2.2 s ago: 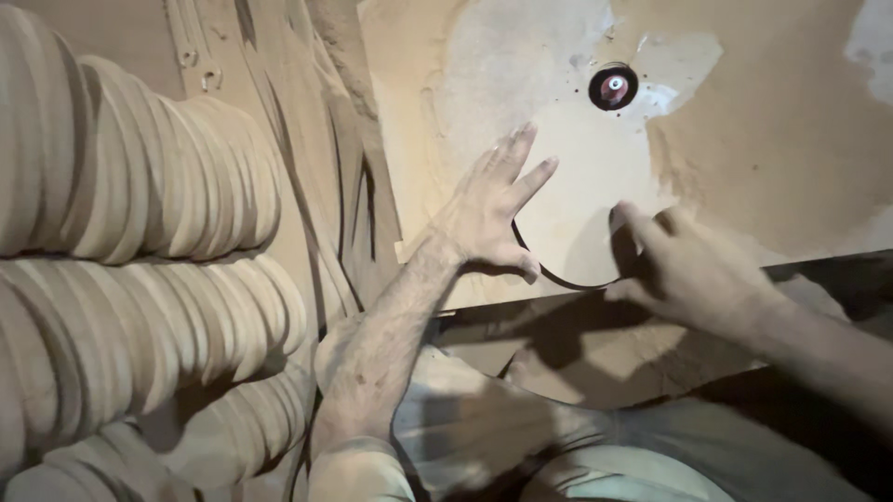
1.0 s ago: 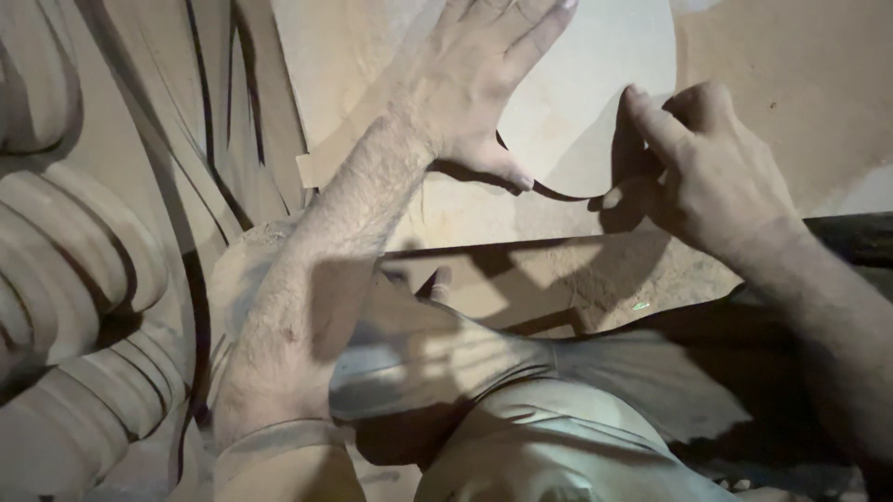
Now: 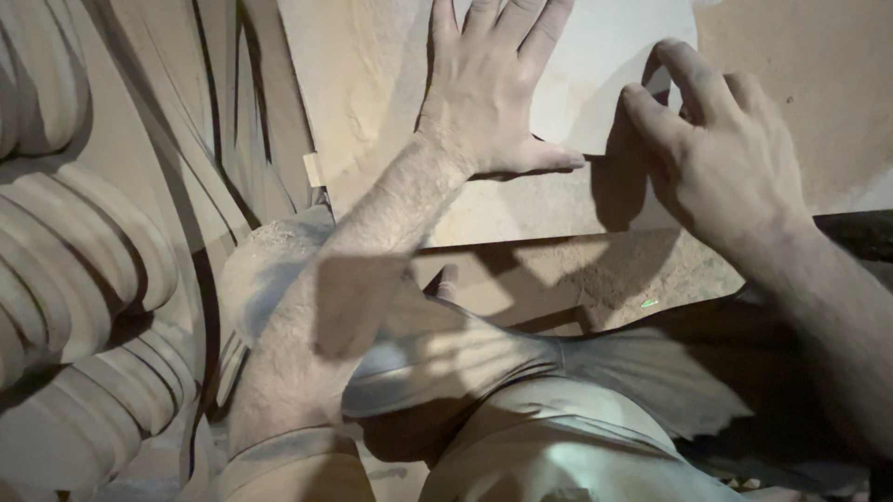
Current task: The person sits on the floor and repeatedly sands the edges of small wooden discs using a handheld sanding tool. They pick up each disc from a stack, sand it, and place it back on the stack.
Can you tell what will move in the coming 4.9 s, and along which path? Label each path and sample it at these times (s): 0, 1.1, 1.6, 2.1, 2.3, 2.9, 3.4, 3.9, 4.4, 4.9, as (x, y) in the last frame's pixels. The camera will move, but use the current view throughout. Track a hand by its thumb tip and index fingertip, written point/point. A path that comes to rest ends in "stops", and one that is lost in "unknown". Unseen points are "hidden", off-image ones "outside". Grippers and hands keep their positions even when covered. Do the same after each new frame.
oval wooden disc: (586, 42) (598, 24) (618, 23) (647, 41) (646, 34) (630, 21) (623, 23) (622, 16) (617, 30) (635, 32)
left hand: (569, 163)/outside (610, 140)/outside (618, 140)/outside (562, 147)/outside (579, 140)/outside (606, 127)/outside (621, 119)/outside (631, 106)/outside (611, 151)/(581, 8) (596, 169)/(632, 4)
right hand: (656, 153)/(629, 97) (673, 165)/(650, 88) (684, 182)/(664, 72) (671, 147)/(673, 73) (673, 149)/(677, 72) (645, 181)/(647, 102) (647, 166)/(655, 88) (642, 163)/(649, 79) (648, 156)/(654, 83) (655, 159)/(670, 77)

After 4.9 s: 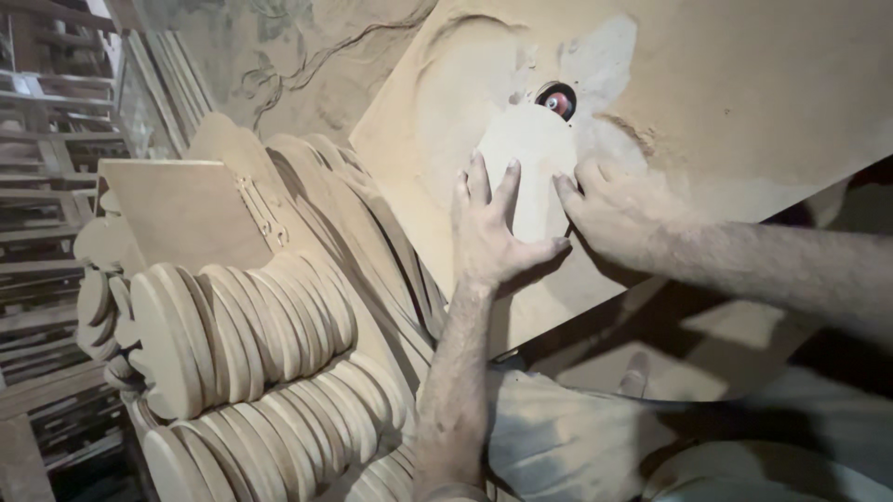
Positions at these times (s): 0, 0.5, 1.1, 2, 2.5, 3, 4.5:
oval wooden disc: (523, 174) (522, 169) (512, 150) (511, 180) (516, 167) (504, 165) (502, 147)
left hand: (562, 247)/(511, 166) (569, 223)/(509, 161) (561, 182)/(494, 144) (528, 265)/(505, 172) (557, 245)/(505, 159) (562, 225)/(492, 156) (512, 218)/(476, 130)
right hand: (594, 222)/(569, 175) (598, 223)/(570, 177) (591, 214)/(558, 169) (601, 202)/(557, 165) (609, 193)/(571, 157) (595, 201)/(555, 166) (602, 209)/(568, 184)

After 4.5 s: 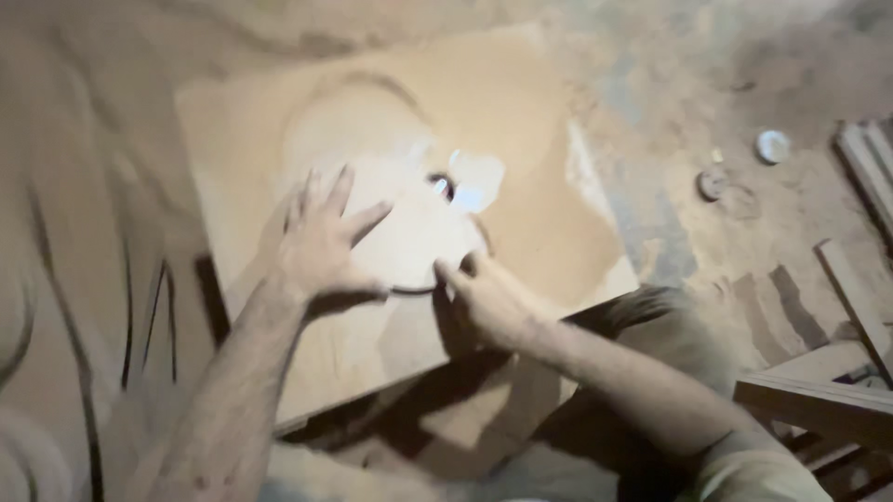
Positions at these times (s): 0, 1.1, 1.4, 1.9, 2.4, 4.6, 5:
oval wooden disc: (405, 230) (391, 223) (391, 232) (386, 229) (376, 224) (389, 267) (413, 229)
left hand: (388, 296)/(392, 204) (406, 279)/(372, 193) (412, 272)/(368, 199) (408, 274)/(359, 205) (409, 260)/(346, 204) (411, 288)/(387, 226) (414, 305)/(396, 218)
right hand: (461, 315)/(443, 285) (450, 295)/(433, 251) (439, 302)/(423, 260) (420, 303)/(408, 264) (429, 288)/(409, 243) (440, 306)/(419, 266) (453, 299)/(432, 255)

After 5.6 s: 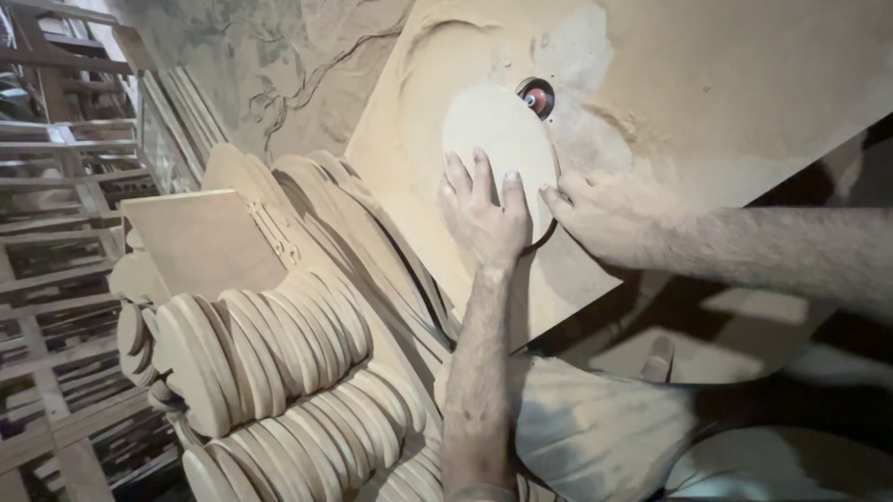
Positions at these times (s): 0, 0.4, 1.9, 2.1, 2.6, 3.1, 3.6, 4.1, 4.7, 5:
oval wooden disc: (500, 165) (485, 146) (482, 149) (479, 147) (487, 146) (490, 160) (480, 162) (477, 163) (466, 162) (472, 156)
left hand: (514, 179)/(479, 152) (499, 153)/(464, 132) (544, 190)/(462, 145) (542, 187)/(465, 146) (514, 224)/(473, 140) (527, 219)/(462, 151) (508, 198)/(455, 151) (494, 201)/(458, 178) (493, 225)/(429, 168) (508, 210)/(436, 173)
right hand: (583, 224)/(553, 192) (587, 234)/(550, 196) (573, 215)/(535, 171) (569, 207)/(539, 172) (578, 212)/(554, 175) (571, 199)/(549, 161) (486, 206)/(478, 181) (437, 136)/(434, 111) (440, 125)/(435, 102) (440, 123)/(431, 107)

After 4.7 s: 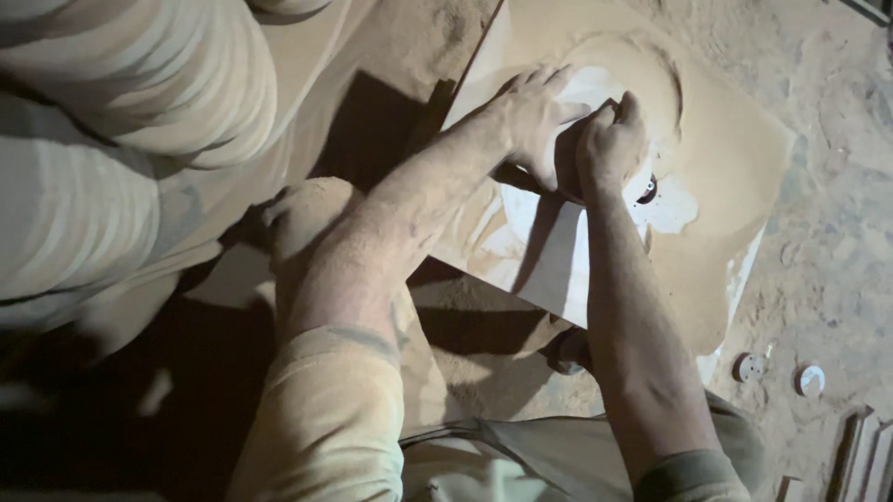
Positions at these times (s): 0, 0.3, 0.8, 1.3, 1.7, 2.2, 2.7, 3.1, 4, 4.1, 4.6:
oval wooden disc: (586, 139) (594, 146) (601, 141) (573, 178) (568, 156) (583, 135) (601, 115) (594, 111) (591, 127) (592, 126) (582, 127)
left hand: (548, 187)/(585, 102) (565, 198)/(579, 111) (593, 196)/(588, 115) (551, 220)/(543, 185) (503, 191)/(549, 111) (552, 194)/(555, 94) (559, 156)/(570, 77) (552, 193)/(561, 121) (566, 178)/(593, 70) (570, 177)/(591, 67) (564, 158)/(578, 74)
right hand: (612, 104)/(624, 92) (615, 104)/(620, 88) (625, 97)/(625, 76) (599, 128)/(616, 117) (587, 114)/(605, 102) (611, 76)/(621, 69) (619, 56)/(628, 52) (602, 86)/(603, 78) (616, 76)/(636, 44) (615, 69)/(636, 37) (610, 58)/(627, 44)

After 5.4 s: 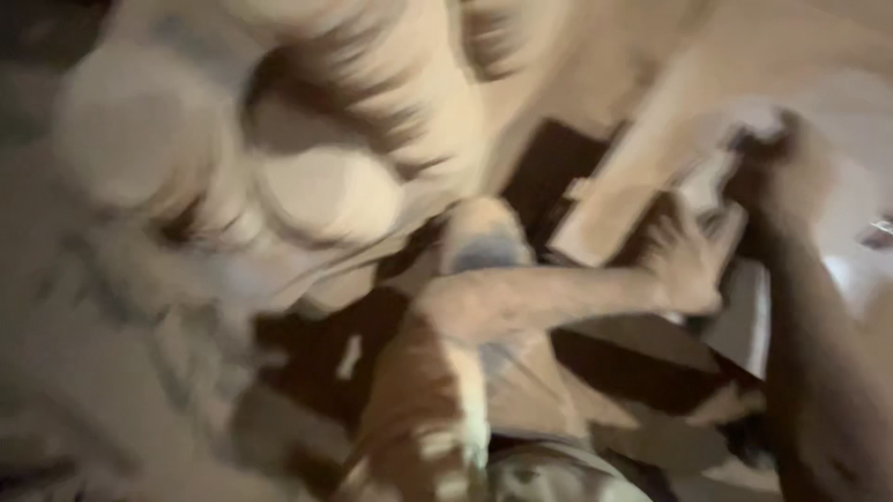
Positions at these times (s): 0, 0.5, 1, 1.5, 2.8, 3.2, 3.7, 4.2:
oval wooden disc: (746, 223) (665, 325) (577, 318) (278, 273) (302, 163) (302, 163) hidden hidden
oval wooden disc: (133, 125) (133, 125) (133, 125) (133, 125) (231, 101) (403, 255) (677, 298) (681, 304)
left hand: (714, 298)/(730, 204) (640, 319)/(595, 279) (552, 379)/(479, 321) (336, 258)/(310, 236) (284, 146)/(228, 123) (341, 298)/(321, 266) (569, 348)/(586, 295) (585, 342)/(625, 281)
right hand: (739, 161)/(774, 129) (668, 297)/(675, 281) (611, 356)/(621, 326) (482, 293)/(461, 276) (645, 405)/(653, 390) (608, 374)/(611, 324) (661, 308)/(654, 308) (669, 316)/(656, 320)

